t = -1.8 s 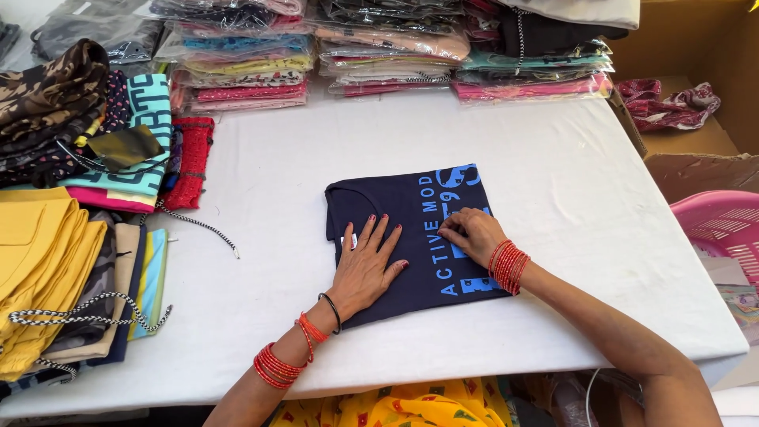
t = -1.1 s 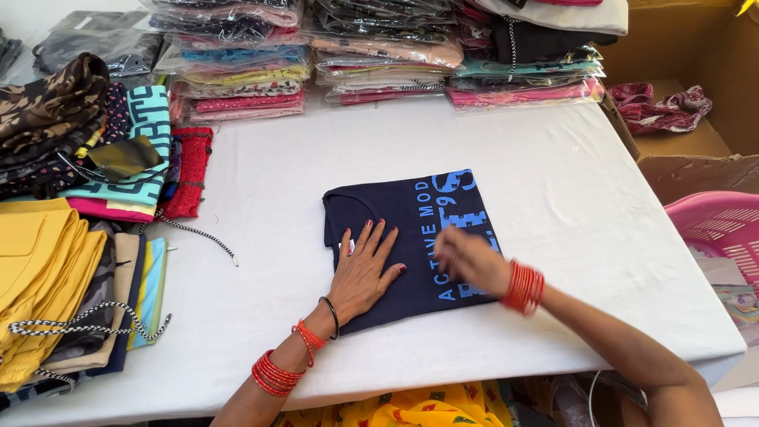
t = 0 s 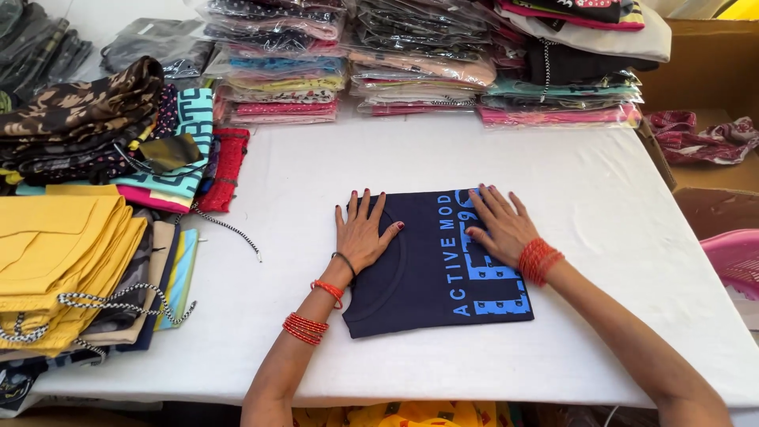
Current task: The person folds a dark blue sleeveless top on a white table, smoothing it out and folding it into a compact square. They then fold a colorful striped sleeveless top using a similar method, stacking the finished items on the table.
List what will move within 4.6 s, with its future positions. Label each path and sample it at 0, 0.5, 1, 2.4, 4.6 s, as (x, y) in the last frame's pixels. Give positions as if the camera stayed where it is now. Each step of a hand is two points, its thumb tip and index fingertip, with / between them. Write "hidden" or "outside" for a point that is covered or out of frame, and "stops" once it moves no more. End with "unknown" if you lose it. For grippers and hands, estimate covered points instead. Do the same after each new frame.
navy top with blue lettering: (434, 261) (434, 261) (434, 265) outside (115, 274)
left hand: (404, 223)/(383, 191) (364, 241)/(339, 249) (371, 250)/(341, 231) outside unknown
right hand: (467, 229)/(473, 190) (485, 229)/(511, 212) (486, 238)/(498, 212) (121, 276)/(119, 222) (463, 252)/(451, 228)

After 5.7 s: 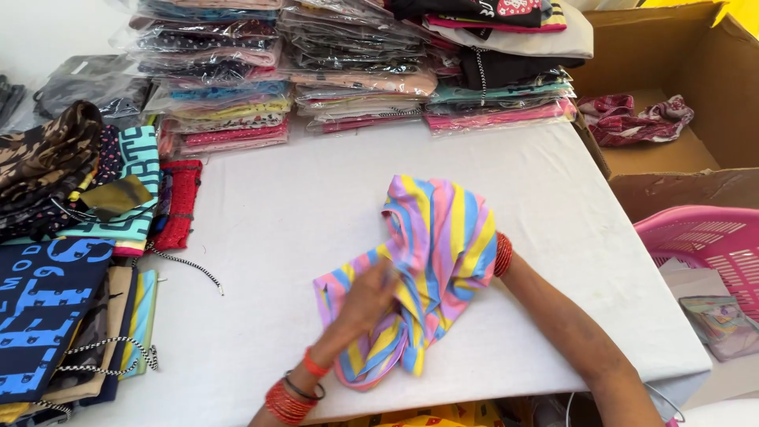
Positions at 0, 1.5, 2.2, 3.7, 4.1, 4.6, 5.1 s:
pastel striped top: (417, 275) (413, 219) (414, 213) (409, 277) (408, 278) (419, 279) (452, 245)
left hand: (396, 281)/(389, 263) (214, 216)/(198, 205) (391, 163)/(401, 149) (254, 409)/(263, 382) (222, 324)/(215, 307) (316, 180)/(299, 163) (327, 129)/(323, 122)
right hand: (433, 230)/(419, 202) (481, 281)/(482, 280) (505, 255)/(500, 228) (583, 369)/(579, 361) (555, 240)/(539, 226) (489, 151)/(501, 137) (563, 102)/(576, 101)

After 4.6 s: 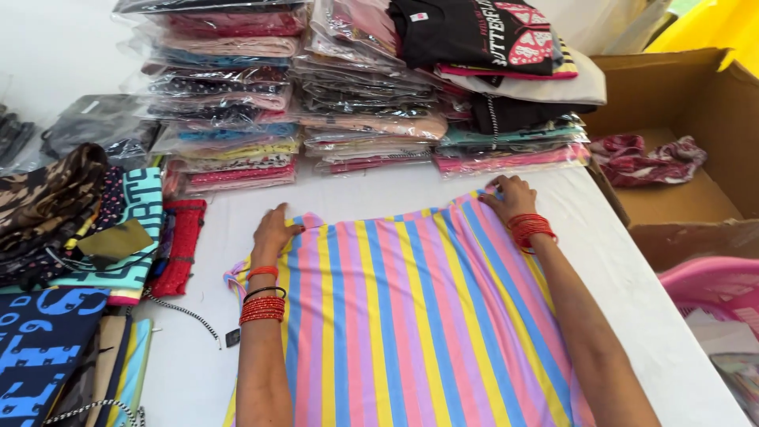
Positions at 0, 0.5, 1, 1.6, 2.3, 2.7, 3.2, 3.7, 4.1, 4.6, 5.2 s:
pastel striped top: (409, 332) (443, 298) (450, 292) (421, 285) (412, 286) (413, 288) (415, 288) (428, 301) (427, 303) (426, 310) (430, 302)
left hand: (300, 228)/(283, 210) (312, 177)/(308, 170) (298, 178)/(306, 164) (271, 346)/(273, 323) outside/(294, 404) outside/(264, 419) outside/(258, 420) outside outside (259, 263)/(257, 260) (249, 244)/(244, 242)
right hand: (481, 199)/(493, 184) (556, 151)/(569, 151) (563, 164)/(569, 152) (501, 306)/(488, 270) (567, 418)/(554, 372) (603, 411)/(590, 381) (635, 397)/(626, 378) (681, 405)/(666, 396) (664, 411)/(649, 395) (635, 380)/(622, 346) (553, 316)/(546, 292)

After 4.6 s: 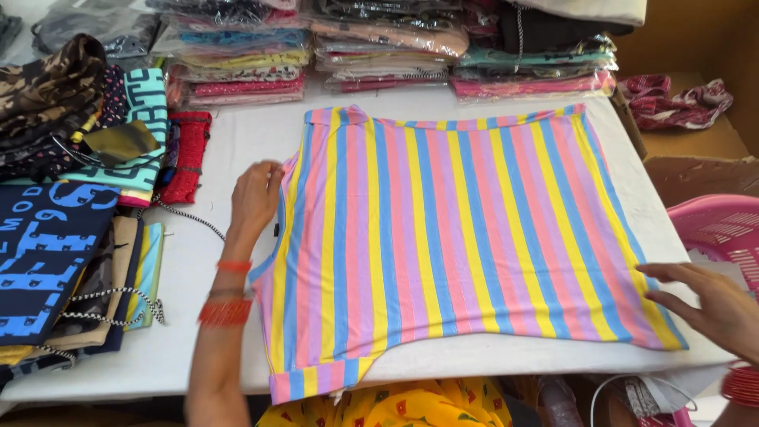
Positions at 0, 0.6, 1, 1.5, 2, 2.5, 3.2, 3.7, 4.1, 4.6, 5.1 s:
pastel striped top: (451, 231) (447, 230) (453, 232) (448, 233) (451, 228) (456, 213) (456, 216) (444, 196) (444, 196) (444, 196) (438, 199)
left hand: (283, 177)/(280, 174) (267, 164)/(260, 162) (309, 125)/(291, 123) (294, 120)/(287, 114) (311, 123)/(293, 109) (299, 113)/(289, 97) (296, 115)/(294, 106) (329, 166)/(315, 142) (287, 152)/(278, 132) (372, 241)/(366, 205) (250, 264)/(234, 281)
right hand: (644, 302)/(635, 273) (574, 242)/(569, 220) (581, 244)/(578, 211) (602, 237)/(602, 208) (564, 115)/(579, 110) (579, 97)/(591, 91) (576, 106)/(573, 100) (512, 161)/(520, 128) (560, 145)/(575, 121) (519, 226)/(519, 189) (604, 243)/(615, 209)

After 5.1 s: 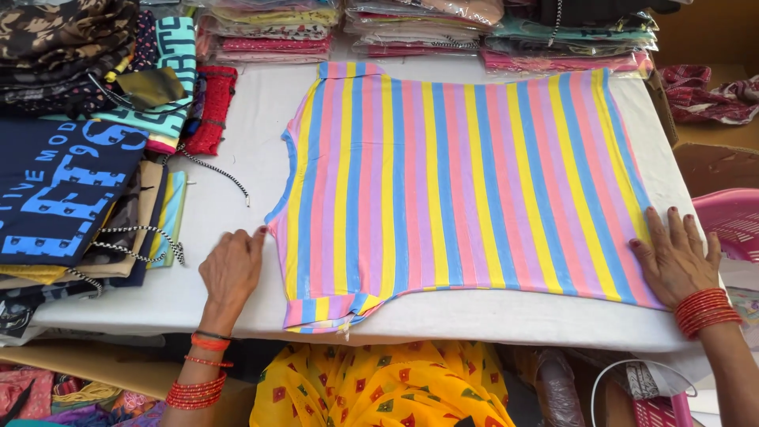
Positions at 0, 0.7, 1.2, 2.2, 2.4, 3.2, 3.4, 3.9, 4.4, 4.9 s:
pastel striped top: (460, 184) (459, 187) (462, 187) (459, 189) (459, 187) (475, 162) (470, 162) (468, 155) (468, 162) (464, 170)
left hand: (265, 235)/(249, 250) (306, 267)/(289, 242) (317, 339)/(325, 308) (299, 332)/(313, 311) (296, 320)/(309, 299) (317, 158)/(318, 138) (290, 172)/(288, 157) (297, 191)/(282, 185) (278, 224)/(280, 204) (292, 221)/(285, 206)
right hand: (631, 244)/(647, 210) (610, 279)/(614, 239) (646, 334)/(649, 286) (656, 320)/(654, 311) (672, 308)/(661, 293) (641, 185)/(645, 160) (642, 193)/(653, 159) (634, 202)/(656, 163) (649, 195)/(668, 168) (648, 214)/(670, 181)

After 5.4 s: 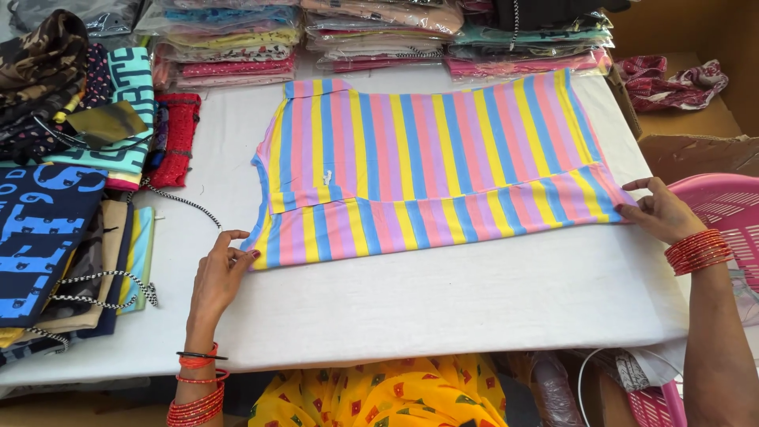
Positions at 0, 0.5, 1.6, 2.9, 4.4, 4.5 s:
pastel striped top: (433, 178) (435, 175) (432, 181) (423, 204) (426, 193) (428, 195)
left hand: (257, 257)/(247, 241) (257, 266)/(248, 245) (318, 209)/(316, 188) (306, 110)/(290, 85) (282, 175)/(278, 167) (282, 183)/(281, 170)
right hand: (618, 209)/(634, 189) (567, 228)/(567, 193) (575, 200)/(580, 173) (547, 95)/(543, 80) (580, 153)/(577, 147) (581, 158)/(578, 152)

